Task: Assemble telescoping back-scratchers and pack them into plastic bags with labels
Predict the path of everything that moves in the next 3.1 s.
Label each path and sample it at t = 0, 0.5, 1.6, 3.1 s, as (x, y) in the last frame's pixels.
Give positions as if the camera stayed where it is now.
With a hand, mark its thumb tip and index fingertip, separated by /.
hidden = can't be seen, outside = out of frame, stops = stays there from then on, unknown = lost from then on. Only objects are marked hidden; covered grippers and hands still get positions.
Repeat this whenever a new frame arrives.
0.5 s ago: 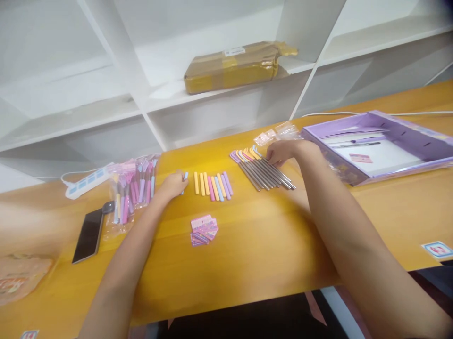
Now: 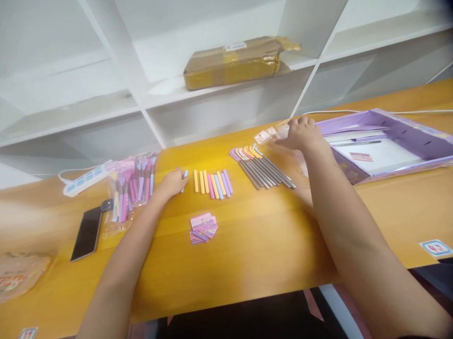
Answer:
right hand: (275, 139)/(289, 126) (274, 140)/(288, 132) (269, 145)/(283, 140) (272, 147)/(289, 131)

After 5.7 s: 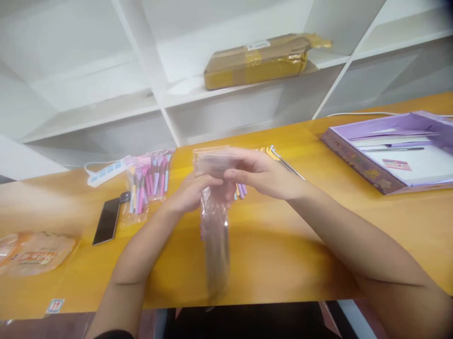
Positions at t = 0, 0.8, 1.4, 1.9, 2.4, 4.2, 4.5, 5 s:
stack of clear plastic bags: (215, 218) (206, 217) (205, 212) (201, 210) (210, 212) (215, 226) (214, 224) (210, 222)
right hand: (222, 178)/(205, 169) (235, 165)/(216, 164) (235, 163)/(213, 162) (232, 168)/(220, 171) (236, 172)/(224, 182) (235, 164)/(230, 170) (233, 164)/(228, 170) (233, 174)/(233, 176)

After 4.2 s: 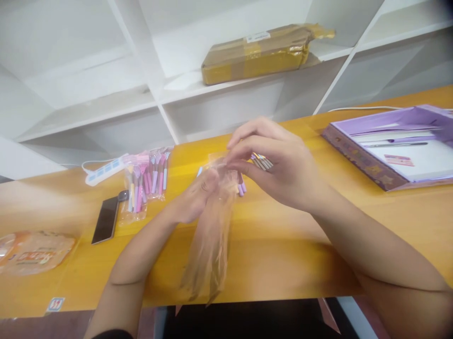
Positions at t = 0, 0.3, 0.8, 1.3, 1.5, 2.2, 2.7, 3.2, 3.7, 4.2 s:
stack of clear plastic bags: (212, 226) (210, 224) (207, 222) (210, 225) (210, 225) (211, 227) (214, 216) (214, 236) (212, 239) (212, 241)
left hand: (213, 167)/(248, 181) (215, 170)/(245, 189) (211, 168)/(249, 174) (212, 178)/(244, 194) (212, 170)/(243, 193) (223, 178)/(246, 185) (215, 162)/(247, 172) (222, 177)/(254, 196) (230, 200)/(238, 205) unknown
right hand: (232, 162)/(227, 168) (230, 161)/(225, 167) (230, 172)/(230, 174) (229, 171)/(224, 181) (228, 170)/(225, 173) (234, 168)/(220, 173) (248, 164)/(233, 183) (231, 177)/(223, 185) (224, 182)/(219, 187) (229, 181)/(224, 184)

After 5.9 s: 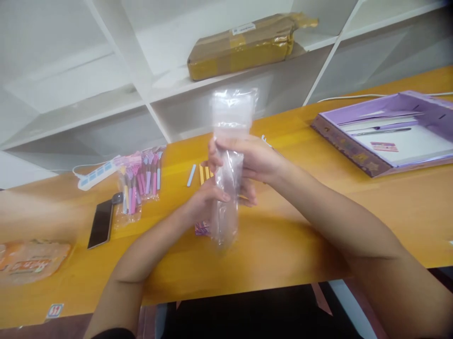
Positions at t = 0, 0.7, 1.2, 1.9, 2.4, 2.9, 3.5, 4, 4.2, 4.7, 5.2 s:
stack of clear plastic bags: (229, 168) (229, 150) (242, 159) (239, 149) (240, 151) (213, 134) (243, 148) (243, 156) (246, 157) (236, 169) (293, 117)
left hand: (232, 197)/(247, 184) (235, 171)/(238, 179) (242, 181)/(240, 195) (235, 179)/(231, 194) (236, 179)/(231, 194) (222, 165)/(216, 185) (237, 180)/(236, 196) (237, 187)/(247, 197) (236, 187)/(242, 170) (229, 178)/(253, 180) (255, 203)/(272, 217)

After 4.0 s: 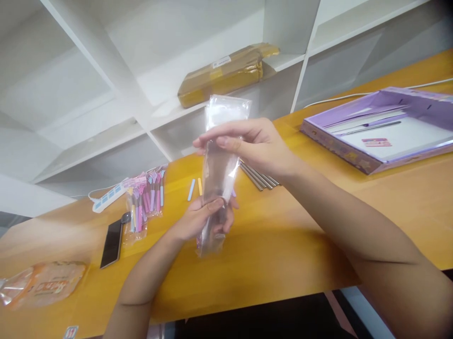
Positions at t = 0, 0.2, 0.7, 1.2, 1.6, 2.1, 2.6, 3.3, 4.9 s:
stack of clear plastic bags: (220, 173) (222, 174) (216, 184) (256, 137) (245, 134) (231, 146) (311, 158) (320, 156) hidden
left hand: (223, 199)/(235, 207) (217, 200)/(227, 184) (212, 192)/(236, 192) (240, 212)/(259, 225) (240, 202)/(253, 211) (241, 200)/(252, 204) (273, 253)/(285, 264) (270, 245)/(282, 264) (158, 174)/(163, 167)
right hand: (213, 136)/(201, 135) (212, 144)/(200, 142) (199, 163)/(192, 164) (248, 98)/(247, 94) (245, 110)/(257, 54) (218, 124)/(221, 123) (289, 141)/(294, 137) (289, 146)/(304, 128) (227, 134)/(230, 135)

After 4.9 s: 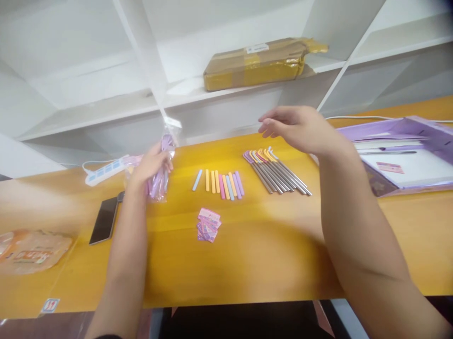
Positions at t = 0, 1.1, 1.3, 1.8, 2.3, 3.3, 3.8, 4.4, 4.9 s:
bagged purple back-scratcher with label: (163, 158) (190, 187) (189, 191) (193, 191) (194, 190) (197, 187) (184, 192) stops
left hand: (167, 155)/(172, 149) (224, 185)/(218, 162) (218, 183)/(224, 157) (214, 188)/(224, 183) (213, 184)/(223, 178) (214, 188)/(224, 180) (201, 192)/(196, 192) (202, 193)/(200, 192) (202, 190)/(210, 173)
right hand: (259, 125)/(259, 127) (221, 195)/(253, 142) (224, 182)/(241, 158) (231, 157)/(219, 148) unknown

